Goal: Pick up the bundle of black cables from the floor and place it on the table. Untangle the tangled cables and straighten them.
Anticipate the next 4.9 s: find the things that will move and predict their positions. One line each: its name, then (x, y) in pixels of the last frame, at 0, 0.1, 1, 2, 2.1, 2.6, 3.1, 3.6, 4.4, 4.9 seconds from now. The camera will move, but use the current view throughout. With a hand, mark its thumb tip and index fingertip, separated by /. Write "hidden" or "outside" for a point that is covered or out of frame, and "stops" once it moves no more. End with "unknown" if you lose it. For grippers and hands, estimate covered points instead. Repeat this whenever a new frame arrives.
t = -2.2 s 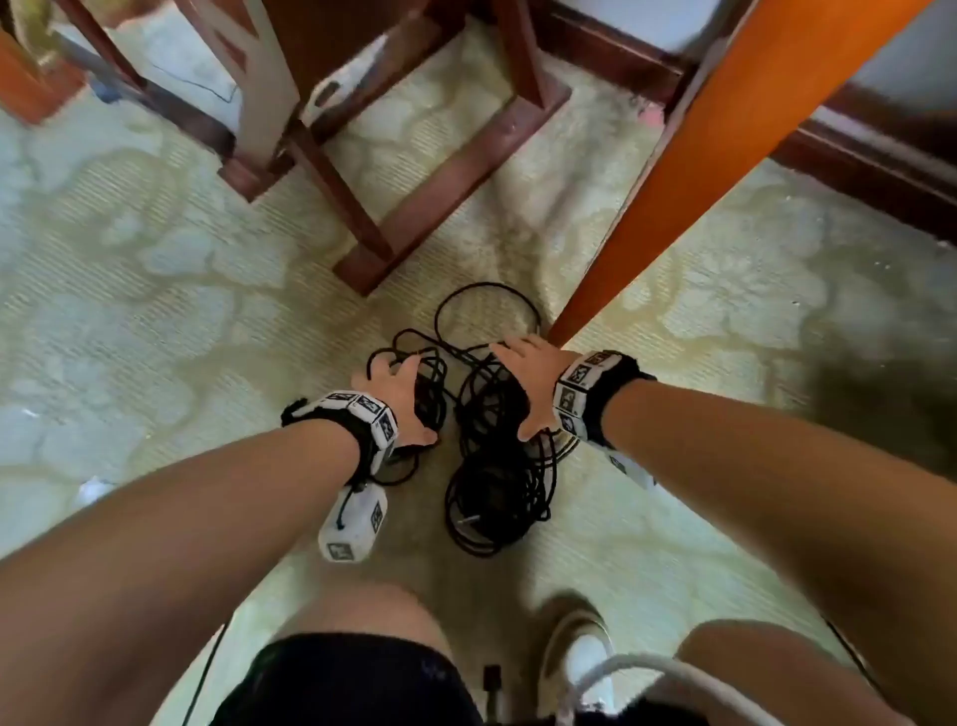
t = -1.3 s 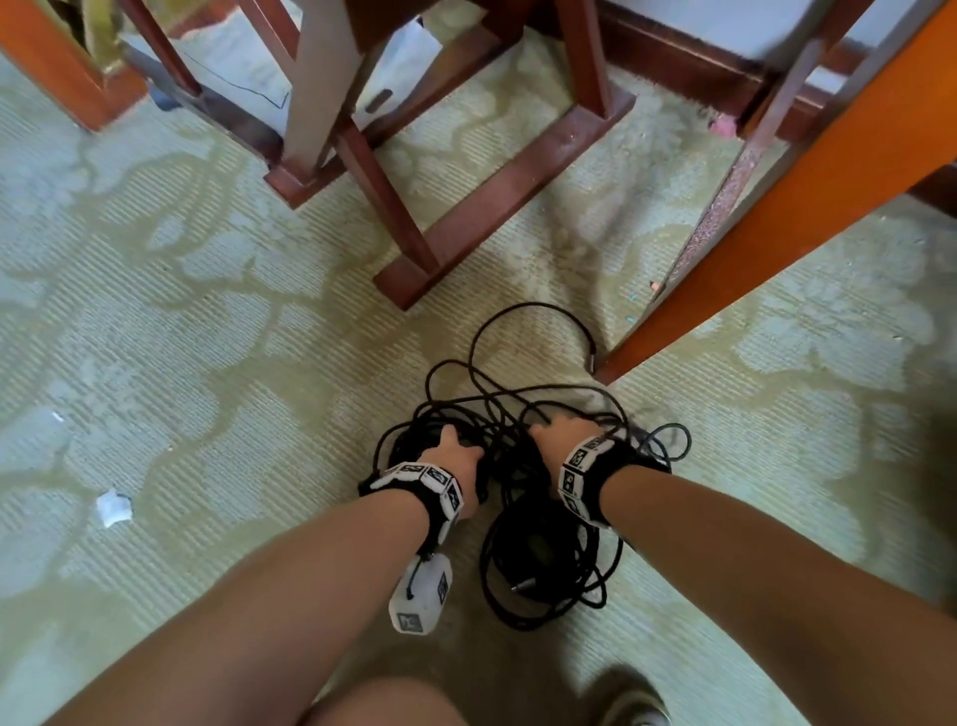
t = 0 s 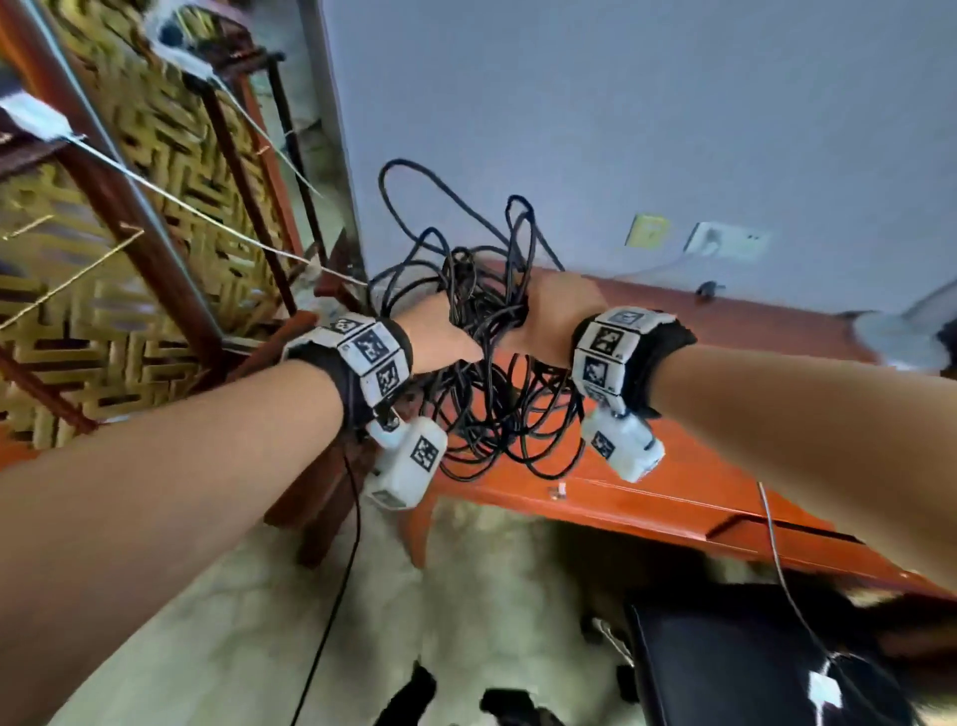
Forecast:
tangled black cable: (456, 337) (517, 328) (642, 318) (656, 359) (656, 354) (656, 354) (656, 354) (719, 380) (763, 378) (760, 357)
bundle of black power cables: (516, 382) (581, 365) (685, 320) (753, 380) (769, 377) (817, 389) (823, 382) (869, 361) stops
left hand: (493, 354)/(474, 322) (542, 334)/(529, 319) (660, 317)/(639, 305) (707, 410)/(677, 369) (716, 428)/(689, 379) (720, 399)/(728, 391) (735, 364)/(733, 323) (701, 391)/(703, 383) (748, 364)/(743, 377) (758, 338)/(765, 334)
right hand: (493, 327)/(511, 313) (550, 305)/(571, 289) (666, 312)/(673, 310) (736, 380)/(741, 344) (753, 381)/(765, 348) (792, 430)/(781, 368) (799, 383)/(799, 359) (731, 403)/(714, 354) (782, 357)/(778, 350) (765, 347)/(777, 357)

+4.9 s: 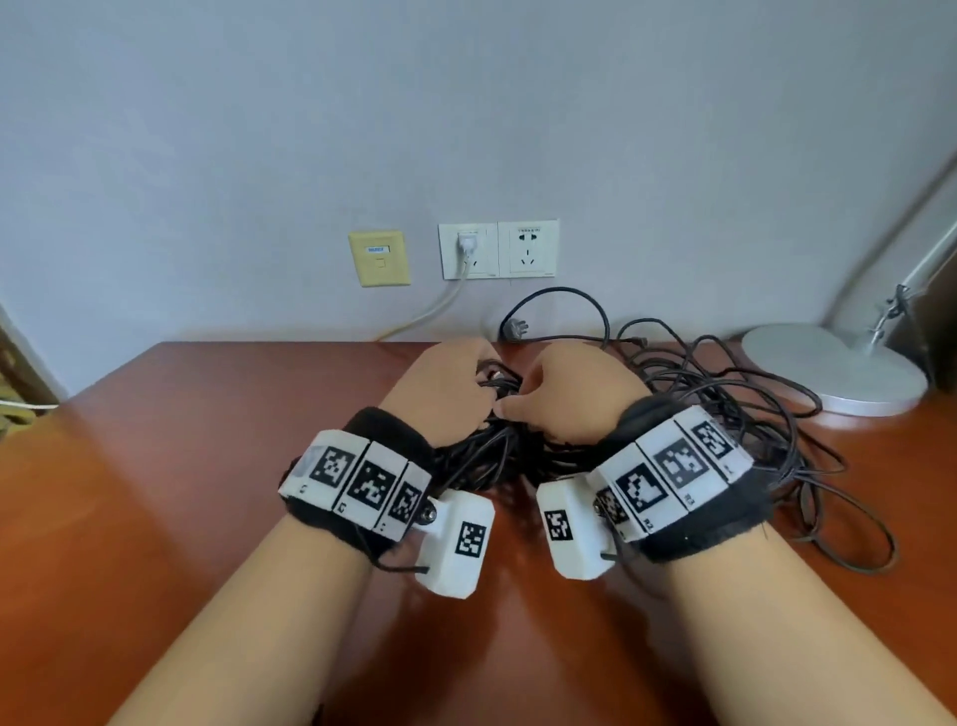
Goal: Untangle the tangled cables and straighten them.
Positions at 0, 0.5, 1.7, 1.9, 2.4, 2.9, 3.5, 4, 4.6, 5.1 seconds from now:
tangled black cable: (490, 427) (473, 416) (469, 404) (467, 411) (450, 410) (465, 433) (458, 424) (419, 421) (416, 390) (400, 409)
left hand: (488, 387)/(505, 376) (476, 362)/(505, 339) (455, 358)/(454, 390) (471, 358)/(462, 363) (403, 345)/(403, 344) (465, 405)/(481, 352) (430, 423)/(418, 424) (398, 388)/(385, 344) (416, 450)/(426, 402) (399, 438)/(407, 356)
right hand: (493, 402)/(532, 421) (505, 403)/(513, 411) (482, 375)/(494, 346) (467, 389)/(487, 346) (497, 414)/(496, 374) (507, 392)/(517, 376) (537, 392)/(548, 380) (514, 386)/(520, 395) (478, 242)/(505, 260) (469, 267)/(462, 314)

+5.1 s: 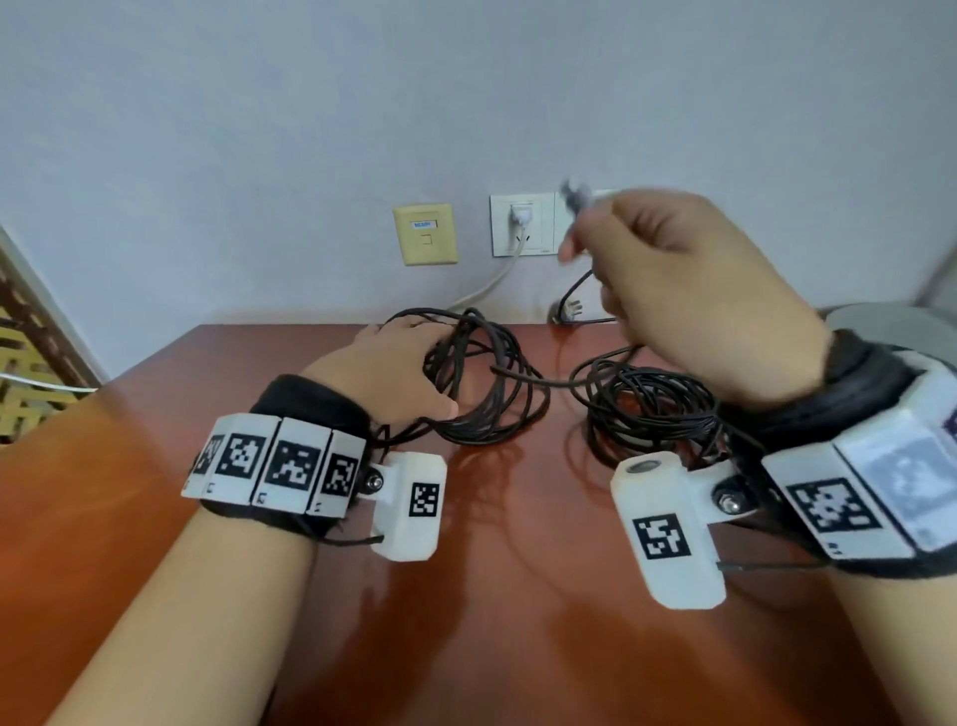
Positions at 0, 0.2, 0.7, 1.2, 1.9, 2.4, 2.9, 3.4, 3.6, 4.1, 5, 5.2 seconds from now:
tangled black cable: (478, 382) (488, 381) (477, 406) (456, 416) (454, 417) (465, 420) (445, 413) (490, 441) (481, 423) (447, 415) (490, 429) (486, 423)
left hand: (475, 416)/(471, 329) (473, 395)/(484, 329) (488, 357)/(489, 312) (407, 313)/(414, 336) (427, 287)/(435, 312) (452, 328)/(440, 362) (364, 286)/(371, 319) (483, 415)/(462, 415) (443, 388)/(432, 416) (388, 321)/(388, 306) (477, 460)/(452, 465) (485, 483)/(465, 472)
right hand: (576, 210)/(565, 267) (512, 429)/(578, 419) (501, 333)/(509, 365) (553, 259)/(546, 286) (520, 311)/(503, 315) (566, 263)/(557, 282) (471, 342)/(475, 292) (513, 356)/(510, 366) (573, 306)/(566, 322) (492, 405)/(535, 422) (592, 228)/(563, 270) (569, 265)/(552, 297)

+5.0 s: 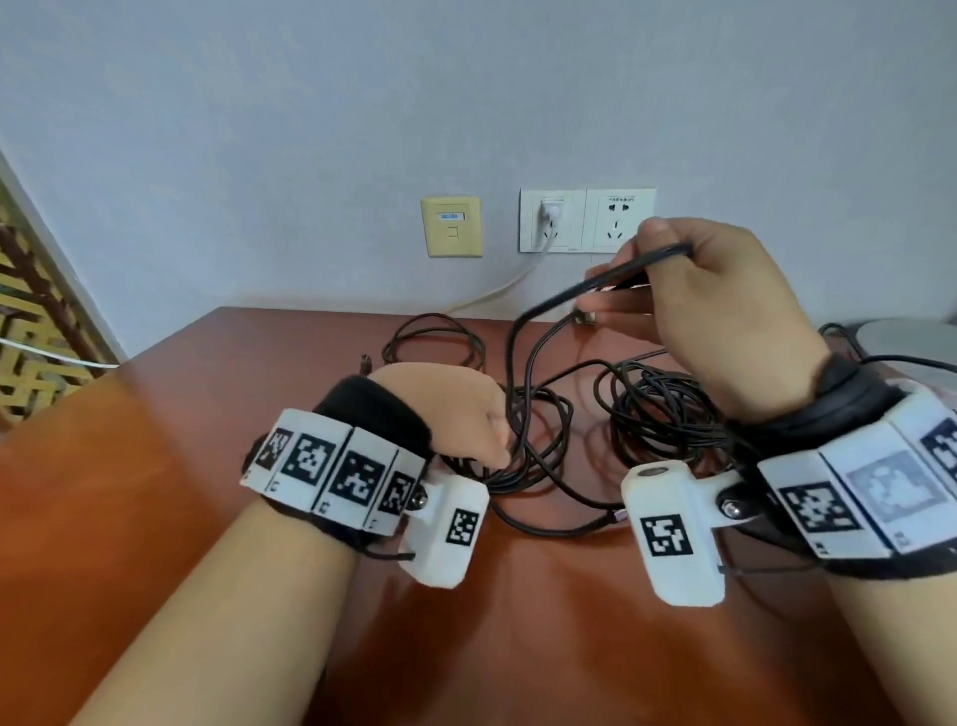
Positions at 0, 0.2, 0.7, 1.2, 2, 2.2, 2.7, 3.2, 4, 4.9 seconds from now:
tangled black cable: (523, 427) (520, 420) (508, 420) (505, 423) (523, 427) (535, 430) (547, 414) (494, 408) (509, 395) (530, 399)
left hand: (504, 457)/(480, 461) (518, 480)/(494, 468) (473, 337)/(468, 366) (506, 319)/(491, 345) (542, 309)/(566, 302) (573, 379)/(565, 236) (518, 395)/(511, 415) (516, 310)/(460, 364) (468, 383)/(477, 365) (511, 366)/(471, 401)
right hand: (642, 226)/(611, 267) (615, 263)/(595, 295) (593, 344)/(629, 395) (559, 310)/(547, 333) (538, 308)/(529, 309) (599, 260)/(591, 296) (640, 244)/(631, 254) (539, 395)/(496, 403) (550, 328)/(542, 361) (550, 299)/(543, 322)

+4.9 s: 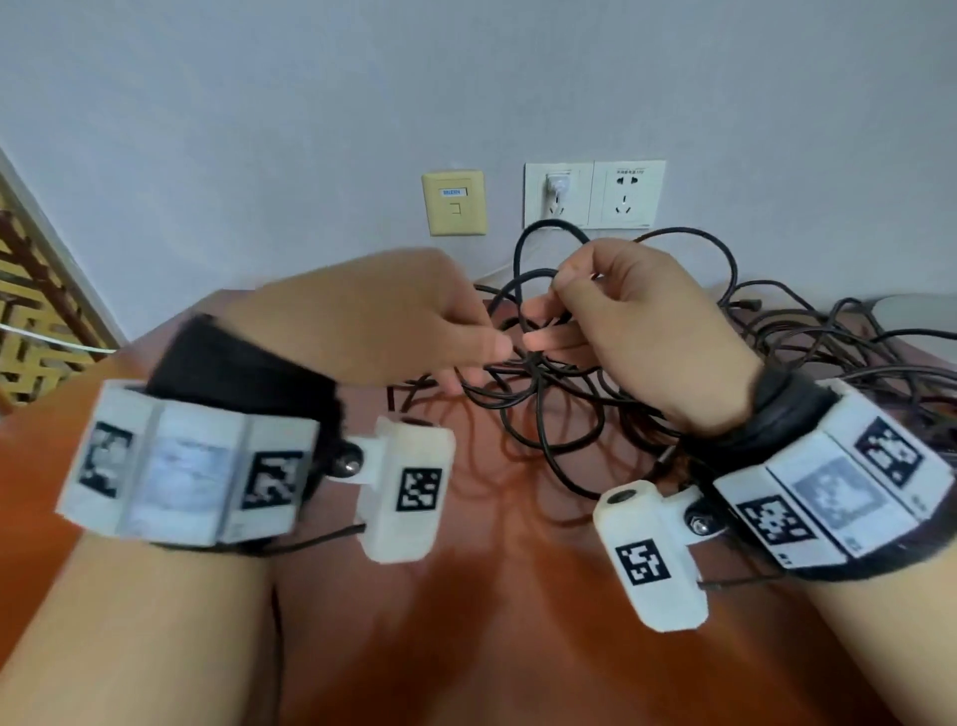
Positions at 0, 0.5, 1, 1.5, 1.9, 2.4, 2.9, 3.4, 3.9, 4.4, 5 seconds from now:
tangled black cable: (538, 374) (555, 367) (558, 362) (521, 401) (500, 365) (441, 354) (464, 363) (452, 374) (481, 358) (491, 361) (460, 349)
left hand: (520, 339)/(478, 377) (528, 366)/(499, 414) (529, 362)/(495, 406) (534, 289)/(509, 317) (391, 292)/(378, 330) (237, 181)/(238, 200) (375, 294)/(376, 319) (442, 277)/(443, 305) (363, 254)/(363, 284) (430, 286)/(423, 307) (414, 273)/(411, 291)
right hand: (559, 270)/(552, 294) (593, 245)/(584, 264) (623, 220)/(605, 237) (519, 351)/(511, 287) (620, 239)/(603, 270) (456, 293)/(451, 223) (563, 171)/(540, 213) (443, 273)/(438, 263) (561, 279)/(545, 280) (589, 119)/(547, 135) (478, 244)/(470, 266)

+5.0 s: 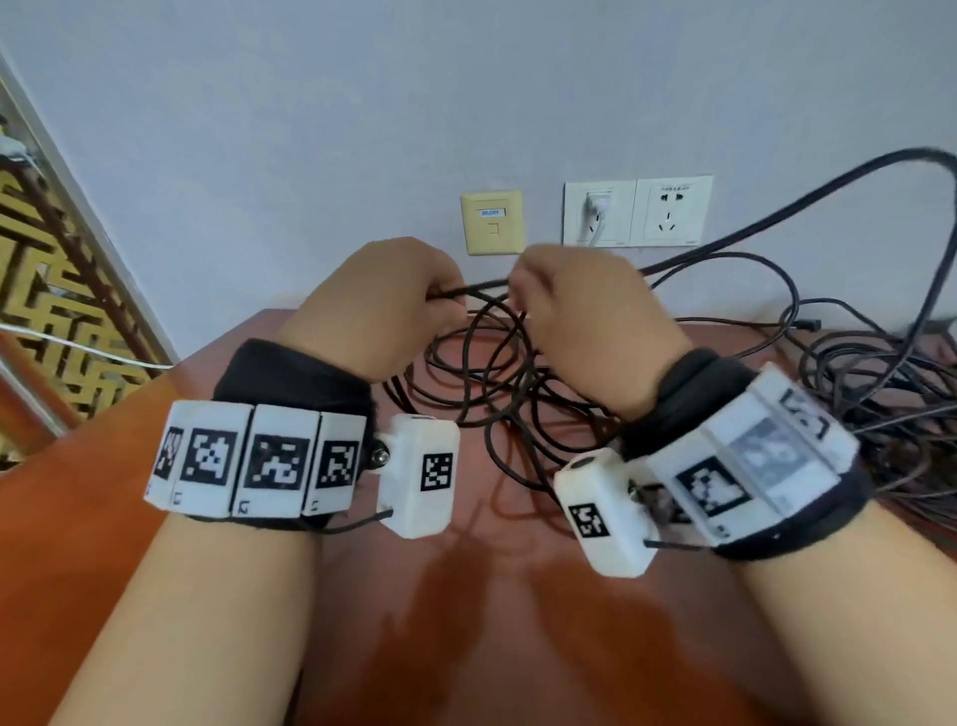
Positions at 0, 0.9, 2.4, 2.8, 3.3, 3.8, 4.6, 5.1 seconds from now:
tangled black cable: (505, 374) (530, 378) (575, 399) (579, 394) (564, 373) (546, 399) (541, 406) (544, 387)
left hand: (460, 298)/(456, 316) (453, 235)/(449, 250) (524, 336)/(507, 306) (539, 453)/(543, 407) (523, 353)/(518, 348) (501, 240)/(485, 175) (501, 293)/(491, 314) (428, 292)/(420, 311)
right hand: (525, 269)/(516, 291) (569, 234)/(534, 270) (661, 258)/(644, 279) (652, 195)/(624, 227) (588, 334)/(600, 304) (523, 254)/(516, 311) (543, 288)/(511, 191) (668, 235)/(636, 245)

